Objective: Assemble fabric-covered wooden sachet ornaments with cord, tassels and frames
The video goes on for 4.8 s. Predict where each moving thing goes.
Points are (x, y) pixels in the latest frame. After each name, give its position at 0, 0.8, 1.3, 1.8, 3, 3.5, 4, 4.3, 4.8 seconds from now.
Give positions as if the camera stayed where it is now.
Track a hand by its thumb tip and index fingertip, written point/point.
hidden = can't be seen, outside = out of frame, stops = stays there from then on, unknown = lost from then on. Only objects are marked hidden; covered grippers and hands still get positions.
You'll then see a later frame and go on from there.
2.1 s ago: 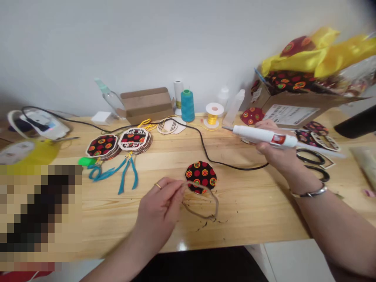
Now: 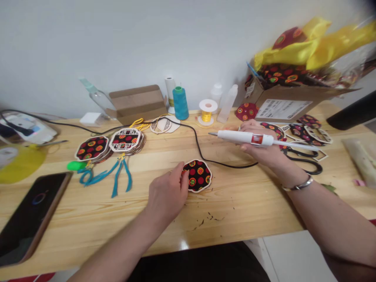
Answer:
white hot glue gun: (248, 139) (246, 139) (246, 139) hidden (226, 159) (237, 143) (248, 128) (234, 149) (232, 157)
left hand: (185, 172)/(183, 163) (199, 187)/(193, 159) (201, 188)/(193, 159) (201, 188)/(193, 158) (201, 189)/(194, 159) stops

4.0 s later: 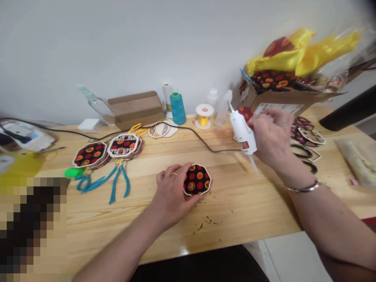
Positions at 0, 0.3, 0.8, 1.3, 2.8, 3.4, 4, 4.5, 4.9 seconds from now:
white hot glue gun: (243, 132) (231, 153) (229, 161) (229, 160) (237, 157) (236, 157) (238, 152) stops
octagonal wooden outline frame: (197, 179) (196, 180) (196, 180) (196, 179) (196, 181) (196, 182) (194, 189) stops
black patterned fabric-covered panel: (197, 179) (196, 180) (196, 180) (196, 179) (196, 181) (196, 182) (194, 189) stops
left hand: (199, 192)/(193, 165) (199, 192)/(193, 165) (198, 192)/(193, 165) (198, 193)/(193, 165) (199, 196)/(191, 165) (198, 196)/(194, 166) (197, 198)/(187, 162) (145, 186)/(174, 178) (143, 174)/(174, 173)
right hand: (245, 134)/(240, 133) (233, 144)/(227, 145) (242, 154)/(223, 138) (242, 155)/(235, 153) (222, 165)/(219, 161) (243, 151)/(231, 147) (229, 191)/(218, 173) (224, 192)/(218, 172) (223, 195)/(215, 176)

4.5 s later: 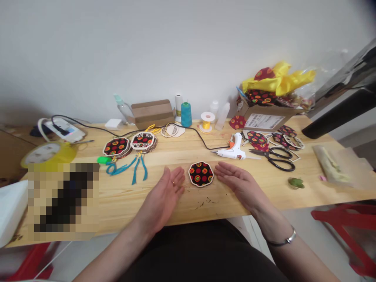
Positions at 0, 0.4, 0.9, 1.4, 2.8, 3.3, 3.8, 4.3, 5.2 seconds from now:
left hand: (166, 166)/(183, 166) (165, 158)/(183, 163) (171, 158)/(186, 162) (174, 164)/(188, 164) (200, 186)/(194, 160) (199, 190)/(193, 162) (199, 189)/(194, 162) (195, 189)/(189, 159) (197, 190)/(191, 161)
right hand: (221, 176)/(217, 163) (220, 178)/(214, 166) (216, 174)/(211, 163) (214, 171)/(209, 162) (220, 183)/(217, 170) (206, 183)/(199, 162) (206, 183)/(199, 163) (207, 186)/(203, 161) (209, 184)/(208, 159)

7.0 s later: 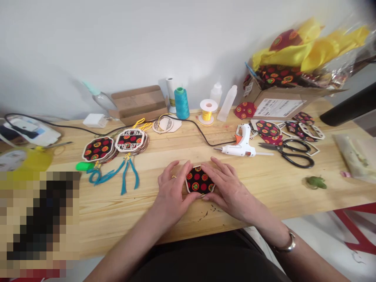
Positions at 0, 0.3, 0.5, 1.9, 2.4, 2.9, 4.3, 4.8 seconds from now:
round wooden lattice frame: (163, 124) (163, 124) (163, 124) (162, 140) (163, 145) (173, 126) (299, 126) (192, 183)
plain pale wooden backing panel: (170, 123) (170, 123) (170, 123) (171, 137) (172, 141) (174, 140) (288, 130) (285, 132)
left hand: (197, 190)/(192, 161) (197, 190)/(192, 161) (197, 190)/(192, 162) (181, 182)/(185, 187) (181, 180)/(184, 185) (170, 170)/(166, 157) (169, 169)/(182, 169) (177, 172)/(188, 171)
right hand: (205, 195)/(201, 167) (205, 193)/(200, 166) (209, 197)/(208, 162) (176, 155)/(168, 149) (166, 156)/(167, 128) (174, 131)/(172, 125) (307, 113)/(308, 124) (208, 187)/(193, 185)

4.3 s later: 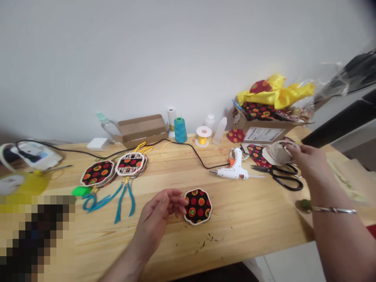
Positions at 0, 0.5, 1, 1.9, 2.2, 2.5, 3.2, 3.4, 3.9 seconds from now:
round wooden lattice frame: (283, 152) (190, 208) (195, 206) (199, 206) (205, 191) (215, 173) (209, 173) (189, 173) (172, 156)
left hand: (168, 193)/(181, 193) (176, 197)/(186, 195) (186, 202)/(192, 194) (187, 204)/(190, 196) (187, 205)/(185, 188) (199, 221)/(190, 185) (199, 220)/(191, 187) stops
right hand: (288, 141)/(290, 150) (205, 213)/(191, 210) (205, 191)/(202, 189) (206, 192)/(201, 192) (212, 179)/(210, 178) (226, 166)/(225, 163) (220, 167)/(219, 165) (200, 169)/(200, 165) (193, 177)/(188, 168)

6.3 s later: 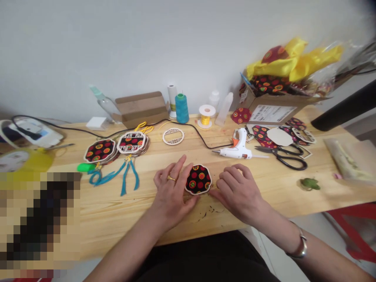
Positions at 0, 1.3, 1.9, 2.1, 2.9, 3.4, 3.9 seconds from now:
white hot glue gun: (239, 150) (232, 150) (251, 137) (261, 130) (238, 137) (235, 131) (256, 134)
octagonal wooden outline frame: (198, 179) (186, 157) (186, 157) (185, 159) stops
black patterned fabric-covered panel: (198, 179) (188, 157) (187, 157) (186, 159) stops
left hand: (195, 190)/(192, 166) (183, 161)/(186, 151) (183, 161)/(186, 151) (184, 162)/(187, 150) (189, 166)/(185, 151) (189, 165)/(184, 150) (187, 162)/(181, 147)
right hand: (213, 185)/(220, 189) (243, 145)/(231, 142) (253, 142)/(243, 134) (258, 141)/(252, 140) (256, 140)/(241, 132) (251, 136)/(242, 131) (214, 128)/(216, 135)

